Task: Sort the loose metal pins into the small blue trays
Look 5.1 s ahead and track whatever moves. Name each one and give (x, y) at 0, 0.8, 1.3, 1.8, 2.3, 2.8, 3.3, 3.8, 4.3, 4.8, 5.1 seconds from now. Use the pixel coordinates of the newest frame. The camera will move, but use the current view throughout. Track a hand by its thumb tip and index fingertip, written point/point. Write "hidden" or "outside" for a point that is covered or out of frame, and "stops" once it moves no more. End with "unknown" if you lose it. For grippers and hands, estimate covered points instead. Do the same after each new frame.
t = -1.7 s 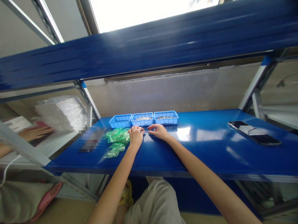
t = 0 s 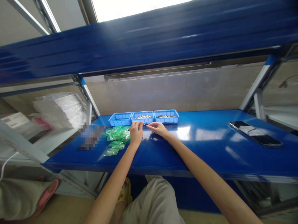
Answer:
thin metal pin: hidden hidden hidden hidden (146, 129) (145, 129) (149, 124) (147, 122) (153, 119) hidden hidden
left hand: (142, 123)/(143, 124) (141, 125)/(142, 124) (142, 129)/(143, 127) (142, 130)/(146, 129) (144, 125)/(147, 124) (145, 124)/(145, 122) (149, 126)/(147, 123) (145, 123)/(143, 120) (145, 131)/(146, 130) (149, 132)/(149, 131) (147, 130)/(149, 130)
right hand: (147, 126)/(148, 127) (151, 122)/(151, 123) (149, 124)/(148, 122) (151, 126)/(149, 124) (147, 132)/(147, 129) (146, 132)/(146, 131) (149, 122)/(149, 123) (150, 120)/(150, 122) (153, 118)/(153, 121) (149, 120)/(148, 118) (150, 128)/(150, 127)

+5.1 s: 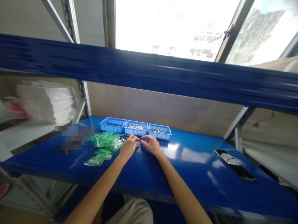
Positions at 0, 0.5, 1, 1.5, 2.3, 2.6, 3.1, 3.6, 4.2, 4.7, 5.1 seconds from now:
thin metal pin: hidden (138, 144) (139, 143) (141, 142) (141, 138) (139, 136) (144, 139) hidden hidden hidden hidden
left hand: (138, 142)/(140, 142) (137, 137)/(137, 138) (138, 141)/(138, 141) (140, 144)/(140, 144) (141, 141)/(139, 141) (137, 138)/(136, 135) (140, 143)/(138, 142) (140, 145)/(142, 145) (138, 139)/(141, 137) (138, 137)/(139, 132) (137, 136)/(137, 132)
right hand: (142, 140)/(141, 139) (139, 146)/(140, 144) (139, 143)/(140, 143) (142, 138)/(143, 140) (142, 136)/(142, 138) (142, 136)/(142, 138) (145, 135)/(147, 138) (143, 136)/(142, 132) (142, 138)/(142, 139) stops

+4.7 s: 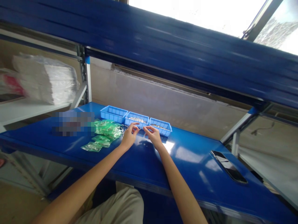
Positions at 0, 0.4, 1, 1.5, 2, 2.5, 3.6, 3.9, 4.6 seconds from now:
thin metal pin: hidden hidden hidden hidden (137, 134) (140, 129) (142, 127) hidden hidden
left hand: (138, 129)/(139, 125) (137, 128)/(138, 124) (129, 131)/(132, 124) (133, 132)/(133, 132) (134, 133)/(134, 133) (138, 131)/(138, 131) (136, 131)/(138, 129) (132, 128)/(134, 125) (135, 133)/(136, 131)
right hand: (143, 128)/(143, 130) (142, 128)/(142, 130) (147, 123)/(146, 119) (144, 127)/(143, 124) (140, 135)/(139, 134) (141, 129)/(141, 130) (143, 126)/(142, 128) (145, 123)/(144, 122) (135, 134)/(137, 132)

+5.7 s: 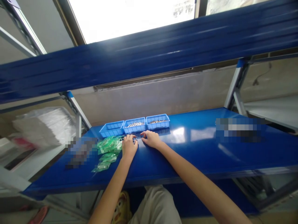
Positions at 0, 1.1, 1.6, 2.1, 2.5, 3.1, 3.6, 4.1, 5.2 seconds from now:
thin metal pin: hidden (140, 137) (139, 134) (139, 132) (137, 136) (142, 130) (146, 131) hidden hidden
left hand: (135, 140)/(136, 138) (138, 140)/(141, 137) (137, 136)/(138, 134) (137, 133)/(137, 133) (136, 133)/(135, 131) (138, 138)/(137, 131) (134, 138)/(135, 136) (136, 139)/(134, 141) (136, 141)/(139, 137)
right hand: (143, 138)/(141, 136) (141, 139)/(140, 138) (139, 134)/(140, 135) (140, 130)/(141, 131) (138, 136)/(140, 137) (143, 128)/(141, 128) (147, 127)/(144, 129) (142, 132)/(142, 132) (140, 138)/(140, 136)

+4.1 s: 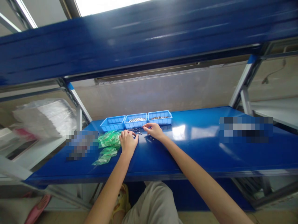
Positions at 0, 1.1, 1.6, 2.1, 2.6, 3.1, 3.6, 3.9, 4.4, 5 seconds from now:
thin metal pin: hidden hidden hidden (140, 133) (140, 129) (142, 127) (145, 125) (148, 122) hidden hidden
left hand: (137, 135)/(135, 136) (137, 136)/(140, 133) (136, 136)/(138, 131) (140, 135)/(140, 136) (139, 130)/(139, 131) (141, 132)/(140, 130) (141, 136)/(141, 136) (136, 131)/(137, 132) (137, 130)/(137, 131) (137, 135)/(138, 134)
right hand: (144, 128)/(143, 128) (141, 133)/(141, 132) (141, 134)/(142, 134) (141, 132)/(142, 133) (142, 127)/(143, 128) (142, 125)/(142, 126) (145, 124)/(144, 123) (148, 121)/(148, 122) (147, 122)/(147, 124) (145, 129)/(143, 127)

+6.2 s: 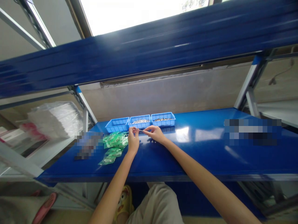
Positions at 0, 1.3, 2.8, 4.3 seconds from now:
right hand: (144, 131)/(144, 132) (144, 130)/(144, 131) (149, 127)/(150, 128) (147, 135)/(144, 135)

